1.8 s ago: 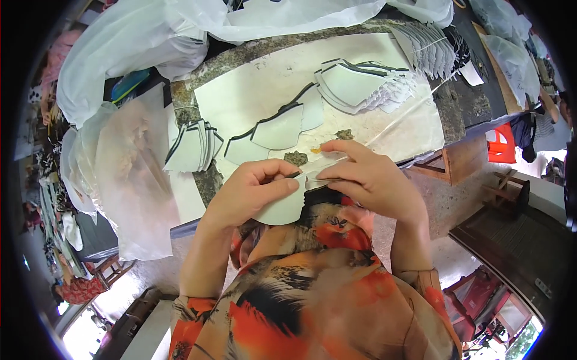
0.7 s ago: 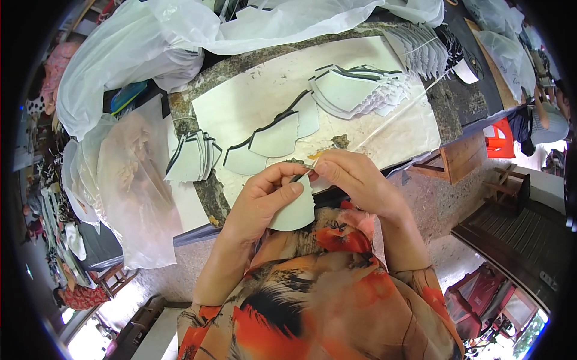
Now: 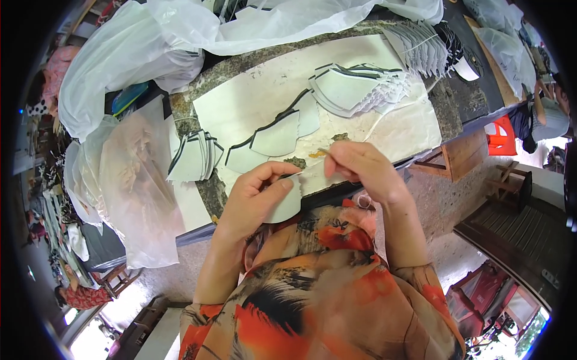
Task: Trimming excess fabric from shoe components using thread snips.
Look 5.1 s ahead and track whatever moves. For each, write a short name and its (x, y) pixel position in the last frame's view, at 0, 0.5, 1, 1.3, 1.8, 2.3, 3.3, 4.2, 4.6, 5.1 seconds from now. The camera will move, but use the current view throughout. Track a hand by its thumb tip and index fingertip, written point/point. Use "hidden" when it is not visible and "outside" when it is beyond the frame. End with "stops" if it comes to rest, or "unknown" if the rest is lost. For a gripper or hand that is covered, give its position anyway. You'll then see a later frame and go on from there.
dark metal thread snips: (328, 153) (326, 158) (337, 164) (398, 94) (342, 132) (345, 165) (333, 165) (310, 179) (302, 178) (301, 178)
pale black-edged shoe piece: (286, 202) (303, 202) (306, 212) (344, 93) (338, 89) stops
pale black-edged shoe piece: (277, 137) (277, 137) (277, 137) (277, 137) (280, 147) (288, 169) (290, 156) (290, 189) (290, 194) (288, 194)
long thin white tape strip: (383, 117) (383, 117) (383, 117) (383, 117) (383, 117) (383, 117) (389, 128) (383, 137) stops
left hand: (292, 184)/(297, 171) (312, 190)/(301, 145) (310, 199)/(301, 148) (269, 158)/(257, 129) (274, 160)/(263, 141) (289, 167)/(294, 156) (297, 183)/(299, 189) (297, 219)/(299, 198) (291, 217)/(292, 199) (291, 214)/(291, 197)
right hand: (331, 157)/(326, 173) (315, 171)/(313, 175) (319, 175)/(324, 181) (375, 92)/(372, 93) (325, 140)/(317, 125) (332, 174)/(311, 171) (315, 177)/(316, 178) (295, 182)/(300, 177) stops

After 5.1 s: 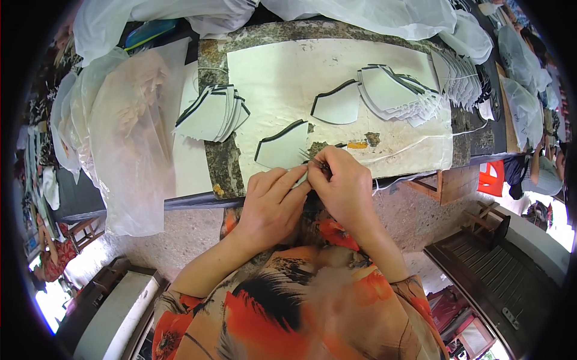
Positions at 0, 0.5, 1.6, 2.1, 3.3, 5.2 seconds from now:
dark metal thread snips: (320, 165) (341, 163) (356, 149) (358, 148) (355, 140) (353, 176)
pale black-edged shoe piece: (303, 178) (317, 175) (330, 169) (332, 169) (335, 166) (303, 199)
long thin white tape strip: (406, 148) (410, 147) (417, 134) (419, 132) (425, 132) (432, 142)
left hand: (300, 199)/(307, 182) (300, 195)/(309, 180) (314, 198)/(313, 167) (316, 197)/(316, 165) (322, 192)/(331, 155) (322, 178)/(323, 175)
right hand: (313, 167)/(321, 163) (330, 161)/(336, 157) (346, 152)/(352, 148) (349, 151)/(353, 145) (346, 141)/(353, 139) (356, 185)/(347, 173)

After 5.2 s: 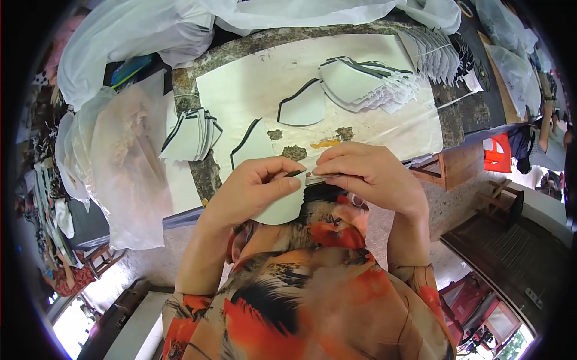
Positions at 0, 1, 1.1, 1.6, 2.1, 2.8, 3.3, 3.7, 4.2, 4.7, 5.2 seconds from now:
dark metal thread snips: (328, 175) (315, 165) (313, 161) (314, 156) (314, 151) (380, 98) (367, 122) (350, 125) (352, 153) (336, 191) (340, 200)
pale black-edged shoe piece: (284, 203) (274, 197) (274, 196) (283, 201) (282, 198) (320, 113) (349, 87) stops
pale black-edged shoe piece: (303, 106) (303, 106) (303, 106) (303, 106) (303, 106) (303, 106) (305, 110) (297, 145) (295, 154) (297, 144) (311, 162)
long thin white tape strip: (406, 126) (400, 127) (400, 124) (397, 122) (419, 100) (419, 100) (419, 100) (419, 100) (410, 128) (397, 133) (377, 136)
left hand: (298, 182)/(302, 178) (281, 168)/(291, 157) (281, 169)/(290, 160) (290, 174)/(298, 161) (291, 173)/(298, 163) (240, 139)/(239, 124) (299, 132)/(286, 104) (296, 159)/(285, 145) (294, 173)/(282, 142) (304, 180)/(300, 181) (301, 208)/(305, 187)
right hand: (333, 183)/(321, 173) (322, 174)/(313, 161) (319, 169)/(312, 158) (310, 155)/(306, 170) (320, 146)/(316, 174) (355, 96)/(355, 106) (356, 116)/(357, 102) (327, 134)/(324, 121) (340, 147)/(343, 139) (316, 207)/(307, 192) (313, 211)/(314, 204)

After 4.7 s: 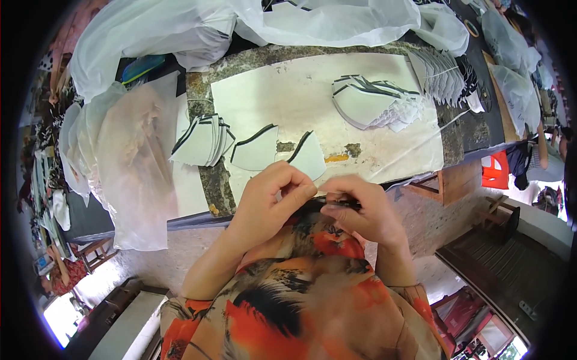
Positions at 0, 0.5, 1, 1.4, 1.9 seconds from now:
dark metal thread snips: (343, 203) (346, 213) (326, 167) stops
pale black-edged shoe piece: (308, 157) (318, 175) (309, 183) stops
long thin white tape strip: (406, 153) (386, 155) (389, 149) stops
left hand: (314, 192)/(309, 192) (306, 218)/(312, 198) (302, 216)/(310, 198) stops
right hand: (323, 218)/(316, 204) (320, 222)/(321, 215) (316, 172)/(322, 169) stops

